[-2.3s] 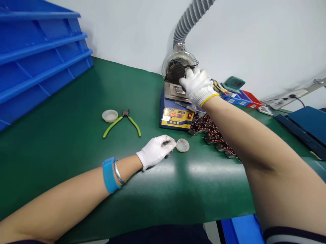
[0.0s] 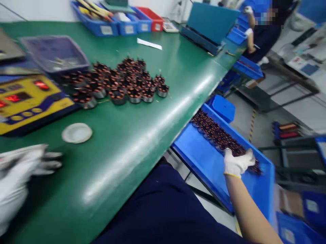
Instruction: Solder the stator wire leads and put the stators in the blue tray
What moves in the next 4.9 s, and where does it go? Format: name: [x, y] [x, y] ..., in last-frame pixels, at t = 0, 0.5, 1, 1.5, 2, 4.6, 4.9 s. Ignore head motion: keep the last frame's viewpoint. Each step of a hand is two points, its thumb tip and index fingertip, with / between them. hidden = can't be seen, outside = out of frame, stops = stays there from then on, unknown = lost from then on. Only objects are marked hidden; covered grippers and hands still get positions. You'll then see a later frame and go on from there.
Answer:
copper-wound stator: [163, 89] [163, 93] [64, 202] [72, 203] [59, 202] [11, 231] [44, 209]
right hand: [224, 146]/[244, 143] [159, 97]/[162, 94] [69, 220]/[70, 196] [93, 186]/[77, 195] [78, 181]/[73, 177] [74, 205]/[19, 168] [72, 202]/outside

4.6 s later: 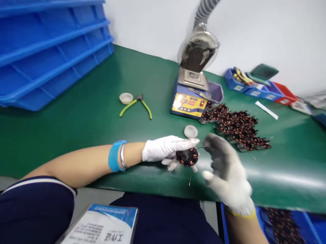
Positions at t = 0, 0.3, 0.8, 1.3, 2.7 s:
copper-wound stator: [187, 156] [189, 157] [212, 144] [202, 133] [206, 57]
left hand: [206, 142]/[196, 162] [204, 171]/[195, 168] [191, 134]/[180, 138] [187, 125]/[179, 129] [186, 128]/[180, 130]
right hand: [197, 169]/[207, 138] [191, 165]/[194, 146] [207, 150]/[220, 130] [202, 139]/[201, 125] [203, 60]/[204, 59]

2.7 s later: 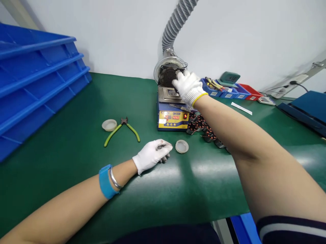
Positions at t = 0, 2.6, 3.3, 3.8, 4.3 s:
copper-wound stator: [233, 147] [233, 147] [183, 179] [177, 175] [181, 181]
left hand: [175, 147]/[170, 148] [177, 154]/[168, 148] [188, 162]/[191, 181] [181, 162]/[178, 174] [197, 173]/[192, 177]
right hand: [177, 81]/[178, 79] [247, 184]/[261, 169] [189, 196]/[190, 182] [189, 169]/[188, 174] [193, 178]/[190, 182]

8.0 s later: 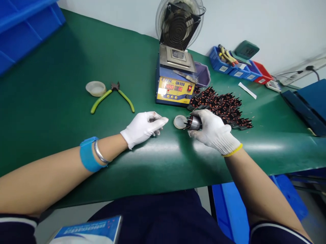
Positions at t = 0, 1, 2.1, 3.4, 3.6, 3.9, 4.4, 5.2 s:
copper-wound stator: [193, 123] [197, 115] [188, 33] outside outside outside hidden hidden
copper-wound stator: [221, 122] [221, 122] [221, 122] [221, 122] [221, 122] [221, 122] [221, 122] [164, 146]
left hand: [169, 119]/[163, 124] [171, 125]/[165, 129] [170, 124]/[168, 120] unknown
right hand: [191, 131]/[191, 115] [194, 122]/[192, 106] [185, 34]/[186, 37] outside outside outside [251, 184]/[284, 182] [181, 158]/[189, 136]

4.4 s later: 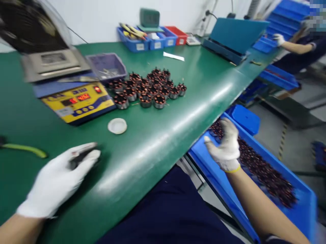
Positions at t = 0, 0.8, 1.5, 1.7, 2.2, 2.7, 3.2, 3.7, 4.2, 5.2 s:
copper-wound stator: [159, 102] [125, 159] [113, 152] [119, 157] [135, 170] [117, 171] [107, 147] [130, 160] [137, 161] [151, 122]
left hand: [97, 152]/[93, 147] [116, 180]/[114, 155] [106, 169]/[91, 147] [109, 178]/[94, 150] [44, 202]/[75, 182] [29, 159]/[32, 195] [88, 169]/[51, 152] [114, 203]/[53, 163] [75, 198]/[41, 236] [64, 148]/[64, 160]
right hand: [206, 139]/[222, 122] [111, 179]/[94, 155] [114, 194]/[104, 202] [113, 162]/[109, 155] [99, 173]/[104, 180] [64, 204]/[40, 218] [120, 139]/[122, 149] [100, 184]/[82, 159] [118, 171]/[93, 161] [130, 138]/[127, 119]

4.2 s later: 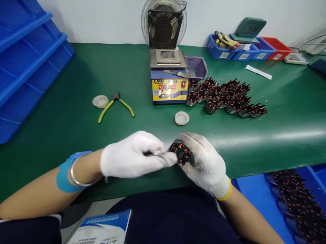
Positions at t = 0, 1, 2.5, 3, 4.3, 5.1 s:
copper-wound stator: [180, 152] [199, 125] [171, 26] [176, 21] outside hidden
left hand: [174, 153]/[148, 162] [161, 117]/[155, 124] [164, 123]/[165, 120] [163, 122]/[166, 120] unknown
right hand: [182, 152]/[178, 135] [193, 132]/[199, 116] [163, 23]/[173, 22] [167, 35]/[182, 29] outside outside

